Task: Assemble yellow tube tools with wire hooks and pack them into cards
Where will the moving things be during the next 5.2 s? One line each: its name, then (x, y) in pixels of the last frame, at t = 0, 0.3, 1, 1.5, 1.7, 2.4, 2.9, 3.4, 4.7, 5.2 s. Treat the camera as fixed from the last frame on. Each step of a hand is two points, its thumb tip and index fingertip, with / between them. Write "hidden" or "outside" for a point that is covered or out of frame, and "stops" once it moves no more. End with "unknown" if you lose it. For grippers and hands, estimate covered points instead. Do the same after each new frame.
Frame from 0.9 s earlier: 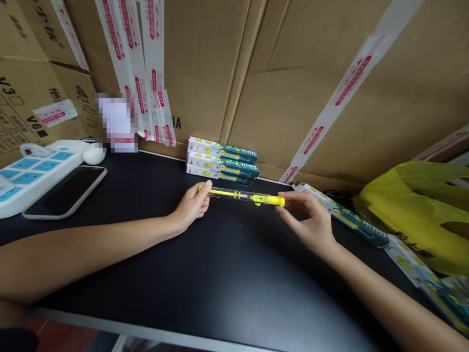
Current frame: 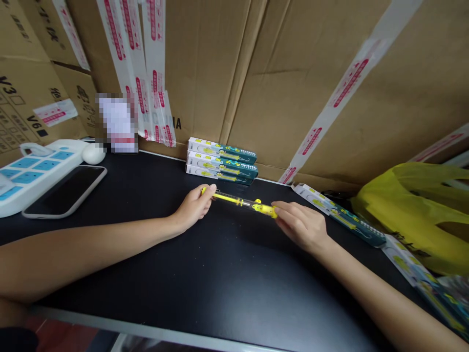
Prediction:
left hand: (216, 186)/(208, 198) (213, 182)/(205, 196) (226, 197)/(223, 207) (222, 193)/(215, 201) (220, 190)/(214, 199) (220, 188)/(211, 198) (220, 188)/(211, 199) (221, 189)/(213, 200) stops
right hand: (274, 216)/(271, 214) (276, 214)/(277, 200) (284, 198)/(284, 194) (277, 206)/(279, 200) (294, 198)/(281, 194) (281, 195)/(279, 194) (282, 197)/(281, 196) (282, 198)/(281, 195) (286, 193)/(280, 214) (282, 195)/(281, 216)

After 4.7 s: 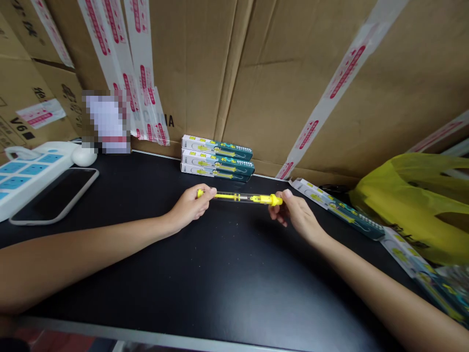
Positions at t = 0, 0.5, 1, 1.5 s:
right hand: (282, 191)/(276, 212) (278, 193)/(278, 214) (276, 196)/(278, 209) (275, 198)/(277, 209)

